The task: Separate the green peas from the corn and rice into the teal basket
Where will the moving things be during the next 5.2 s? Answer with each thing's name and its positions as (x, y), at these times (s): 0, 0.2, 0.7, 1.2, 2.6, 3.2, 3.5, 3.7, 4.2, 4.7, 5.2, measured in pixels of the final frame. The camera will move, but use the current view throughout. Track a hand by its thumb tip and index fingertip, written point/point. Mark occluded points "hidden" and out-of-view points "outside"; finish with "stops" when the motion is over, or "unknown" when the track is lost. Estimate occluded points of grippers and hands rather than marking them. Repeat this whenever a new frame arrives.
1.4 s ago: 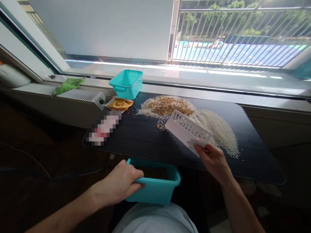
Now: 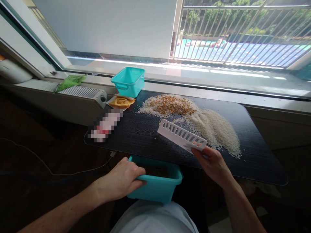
teal basket with green peas: (155, 179) (155, 179) (154, 178) (154, 178) (136, 171) (133, 170) (133, 170) (134, 170) (134, 169) (121, 180) (134, 149)
white slotted plastic scraper: (181, 136) (188, 137) (172, 157) (184, 127) (149, 138) (175, 130) (166, 138) (173, 132) (163, 140) (147, 149) (169, 126)
left hand: (142, 179)/(138, 184) (142, 179)/(137, 184) (142, 179)/(137, 184) (142, 178)/(138, 182) (127, 170)/(120, 176) (125, 168)/(118, 175) (125, 168)/(119, 174) (125, 168)/(119, 174) (125, 168)/(120, 174) (105, 197)/(103, 203) (121, 164)/(116, 165)
right hand: (193, 148)/(187, 144) (196, 149)/(191, 145) (186, 162)/(180, 162) (192, 138)/(188, 135) (165, 137)/(158, 137) (185, 139)/(180, 140) (178, 146)/(172, 144) (181, 143)/(176, 142) (174, 149)/(168, 146) (159, 162)/(153, 161) (178, 150)/(174, 147)

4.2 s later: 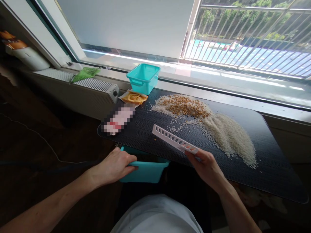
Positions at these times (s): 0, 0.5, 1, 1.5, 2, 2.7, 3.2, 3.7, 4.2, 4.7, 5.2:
teal basket with green peas: (144, 167) (132, 176) (150, 147) (166, 129) (168, 127) (167, 129) (165, 127) (155, 140) (158, 145) (158, 144) (165, 142)
white slotted plastic scraper: (175, 140) (162, 148) (192, 127) (207, 122) (199, 122) (192, 127) (200, 126) (224, 127) (224, 132) (226, 131) (234, 129)
left hand: (135, 165)/(130, 170) (116, 191)/(114, 196) (137, 161)/(131, 161) (153, 141)/(149, 141) (152, 137)/(153, 135) (150, 136)/(152, 129) (151, 138)/(150, 140) (143, 153)/(139, 154) (146, 161)/(144, 162) (141, 128)/(134, 123) (145, 136)/(141, 123)
right hand: (187, 151)/(180, 147) (174, 163)/(167, 161) (200, 154)/(194, 150) (206, 141)/(207, 137) (205, 139)/(202, 134) (203, 138)/(197, 132) (213, 137)/(208, 131) (234, 140)/(228, 138) (234, 146)/(226, 143) (234, 145)/(229, 142) (240, 144)/(231, 143)

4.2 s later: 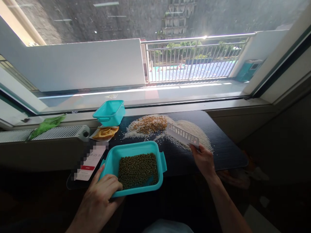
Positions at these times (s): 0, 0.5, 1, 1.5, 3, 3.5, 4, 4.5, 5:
teal basket with green peas: (134, 169) (136, 168) (142, 163) (140, 172) (144, 162) (146, 159) (148, 158) (134, 160) (141, 154)
white slotted plastic scraper: (182, 135) (184, 133) (187, 130) (180, 127) hidden (153, 133) hidden hidden hidden
left hand: (124, 192)/(122, 193) (114, 160)/(108, 157) (119, 166)/(114, 154) (117, 175)/(114, 160) (117, 159)/(117, 154) (114, 161)/(119, 157) (113, 159)/(116, 151) (115, 153)/(119, 142) (124, 148)/(125, 137)
right hand: (190, 143)/(189, 143) (191, 142)/(191, 141) (193, 140)/(192, 141) (188, 137)/(187, 135) unknown

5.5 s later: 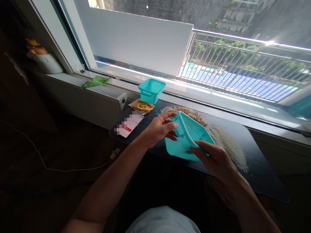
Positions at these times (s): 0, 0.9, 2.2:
teal basket with green peas: (189, 137) (188, 138) (180, 142)
left hand: (180, 125)/(178, 116) (178, 127)/(175, 116) (167, 151)/(154, 145)
right hand: (190, 149)/(185, 147) (183, 152)/(180, 150) (212, 139)/(212, 134)

